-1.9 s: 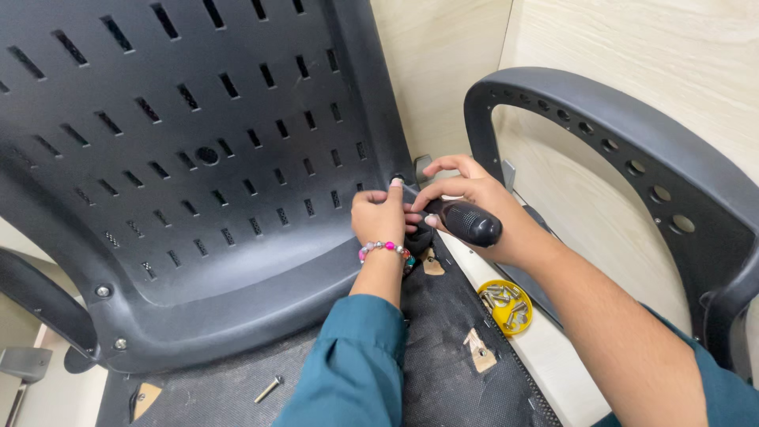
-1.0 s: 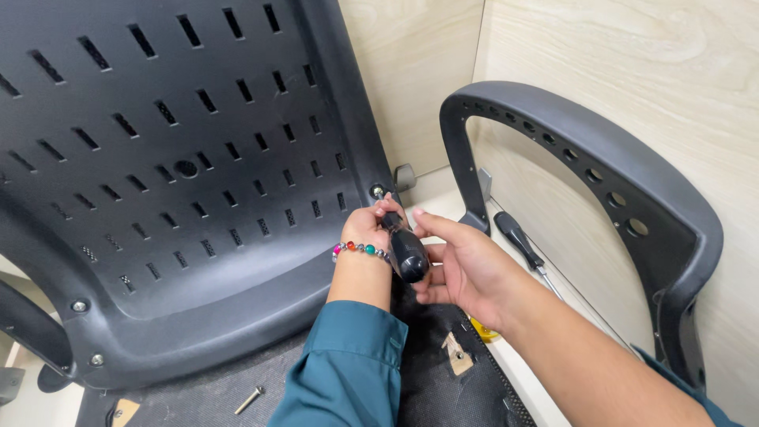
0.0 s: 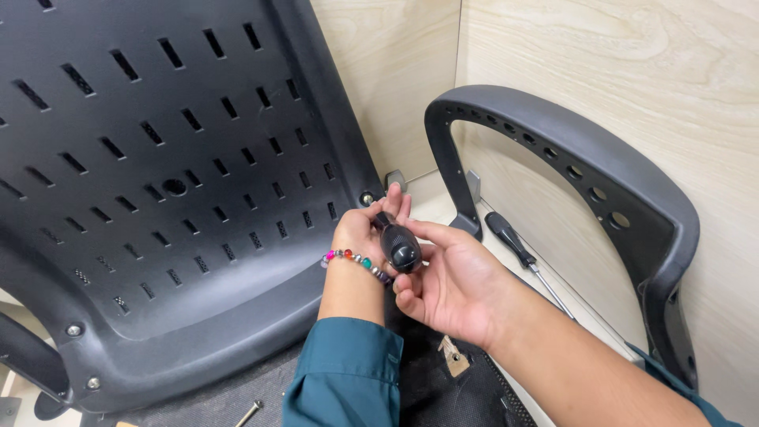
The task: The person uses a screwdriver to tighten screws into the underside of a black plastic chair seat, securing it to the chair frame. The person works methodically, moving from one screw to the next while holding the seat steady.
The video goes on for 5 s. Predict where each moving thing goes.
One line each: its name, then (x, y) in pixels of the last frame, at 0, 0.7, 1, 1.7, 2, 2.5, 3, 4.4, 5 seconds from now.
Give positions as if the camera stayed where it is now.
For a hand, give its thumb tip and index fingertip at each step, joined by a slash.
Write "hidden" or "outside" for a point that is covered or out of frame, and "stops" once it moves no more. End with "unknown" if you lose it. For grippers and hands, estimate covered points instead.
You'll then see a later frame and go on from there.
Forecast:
large black-handled screwdriver: (394, 237) (418, 231) (407, 229) (408, 235) (416, 242) (404, 243) (405, 249) (433, 286) (435, 297)
left hand: (376, 204)/(387, 198) (386, 207)/(397, 200) (377, 196)/(395, 200) (384, 196)/(391, 211) (386, 208)/(392, 210) (388, 197)/(394, 207) (382, 210)/(391, 204) (372, 195)/(370, 200) (376, 193)/(364, 195)
right hand: (405, 214)/(398, 247) (440, 217)/(405, 220) (414, 208)/(401, 207) (408, 213)/(398, 226) (429, 220)/(399, 231) (410, 218)/(402, 219) (410, 240)/(387, 234) (428, 281)/(424, 268) (424, 290)/(416, 268)

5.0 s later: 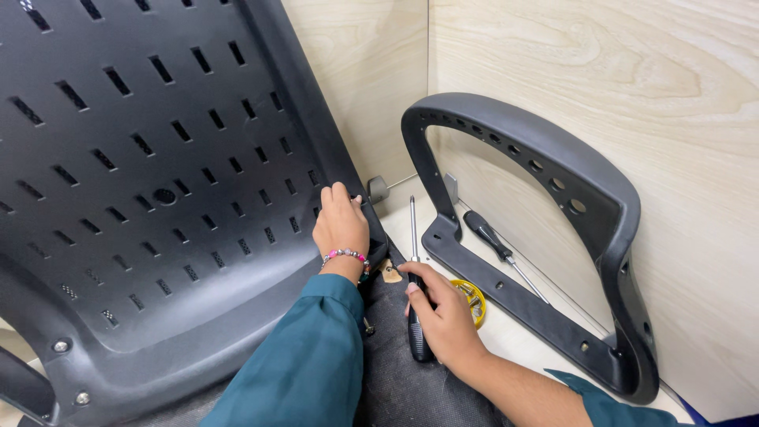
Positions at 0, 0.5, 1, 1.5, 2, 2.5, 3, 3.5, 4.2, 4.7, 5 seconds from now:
large black-handled screwdriver: (416, 291) (404, 299) (393, 305) stops
left hand: (357, 197)/(346, 200) (356, 195)/(351, 201) (353, 192)/(349, 200) (345, 192)/(343, 201) (336, 196)/(334, 207) (341, 193)/(339, 204) (337, 191)/(338, 203) stops
right hand: (405, 284)/(397, 264) (409, 289)/(403, 281) (398, 238)/(398, 236) (358, 197)/(357, 190) (343, 200)/(361, 208) (348, 199)/(358, 200) (348, 202)/(355, 199) (347, 201)/(360, 201) (345, 200)/(366, 211) (347, 202)/(360, 205) (346, 199)/(362, 213)

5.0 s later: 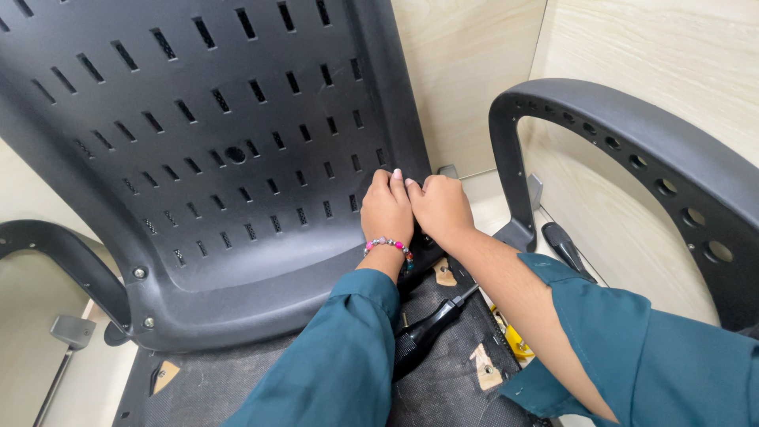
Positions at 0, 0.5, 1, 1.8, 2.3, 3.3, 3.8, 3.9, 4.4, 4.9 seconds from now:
large black-handled screwdriver: (442, 316) (442, 316) (442, 316) (442, 316) (438, 307) (470, 321) (471, 282) (471, 276) (453, 262) (448, 261)
left hand: (396, 171)/(395, 186) (398, 171)/(396, 187) (415, 182)/(412, 182) (419, 192)/(420, 186) (426, 184)/(412, 191) (421, 180)/(406, 192) (421, 193)/(415, 193) (423, 188)/(414, 193) (427, 177)/(405, 183) (417, 181)/(402, 184)
right hand: (409, 183)/(424, 201) (410, 191)/(423, 195) (422, 200)/(429, 204) (422, 291)/(425, 285) (421, 289)/(426, 283) (439, 327)/(457, 314) (466, 288)/(467, 265) (462, 272)/(468, 257) (454, 239)/(436, 236) (447, 241)/(430, 237)

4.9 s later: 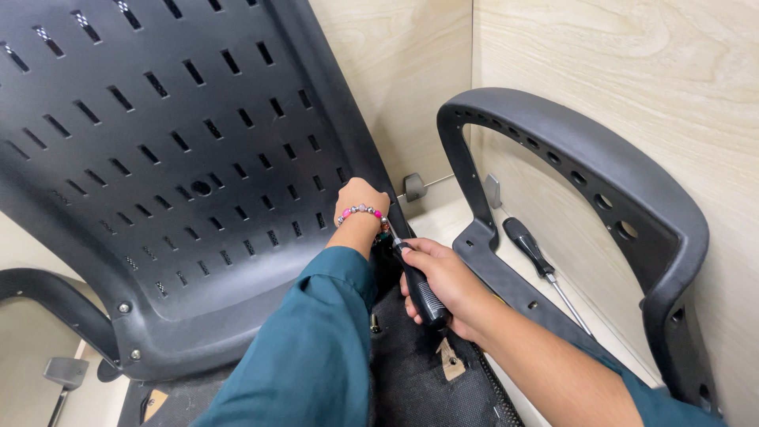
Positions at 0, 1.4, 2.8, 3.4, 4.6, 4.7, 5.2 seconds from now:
large black-handled screwdriver: (410, 269) (408, 269) (402, 276) (394, 270) (400, 277) (399, 282) (397, 285)
right hand: (407, 251)/(395, 248) (407, 241)/(395, 262) (404, 253)/(394, 274) (385, 240)/(382, 253) (395, 249)/(390, 269) (385, 250)/(380, 264) (404, 261)/(389, 270)

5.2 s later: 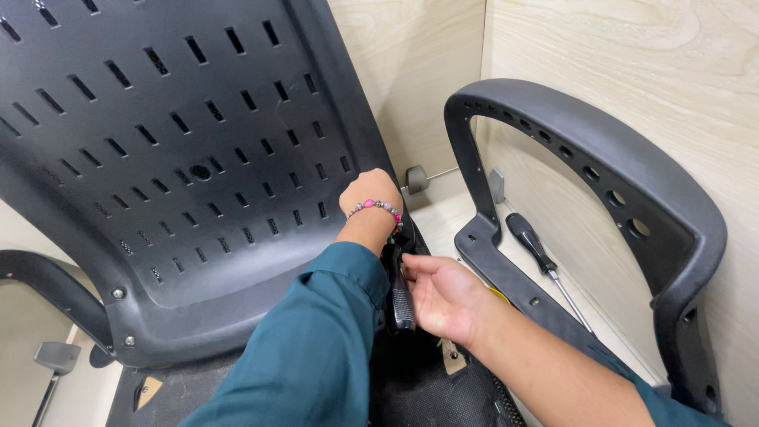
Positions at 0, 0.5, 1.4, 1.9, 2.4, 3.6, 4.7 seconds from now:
large black-handled screwdriver: (397, 278) (414, 272) (426, 292) stops
left hand: (385, 198)/(384, 196) (395, 190)/(381, 201) (394, 186)/(382, 197) (397, 194)/(373, 196) (380, 183)/(379, 197) (391, 192)/(382, 194) (378, 183)/(376, 202)
right hand: (405, 254)/(390, 262) (403, 251)/(404, 264) (414, 280)/(406, 277) stops

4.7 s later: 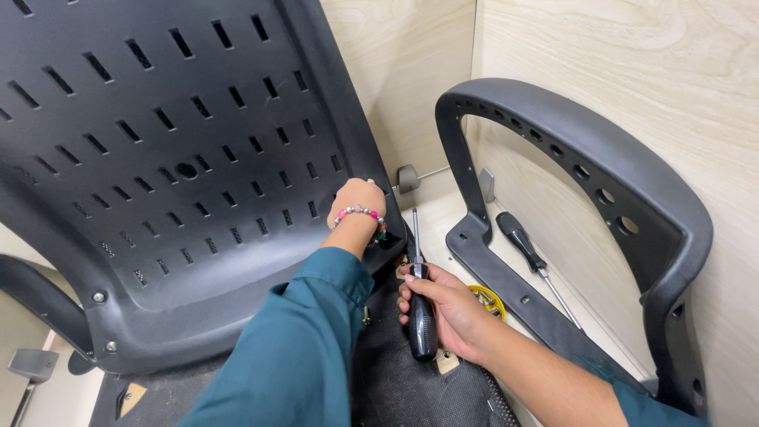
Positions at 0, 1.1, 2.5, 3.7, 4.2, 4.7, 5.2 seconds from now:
left hand: (370, 181)/(368, 200) (387, 194)/(368, 186) (394, 189)/(366, 193) (371, 184)/(384, 197) (370, 179)/(366, 193) (386, 191)/(370, 191) (368, 185)/(368, 197)

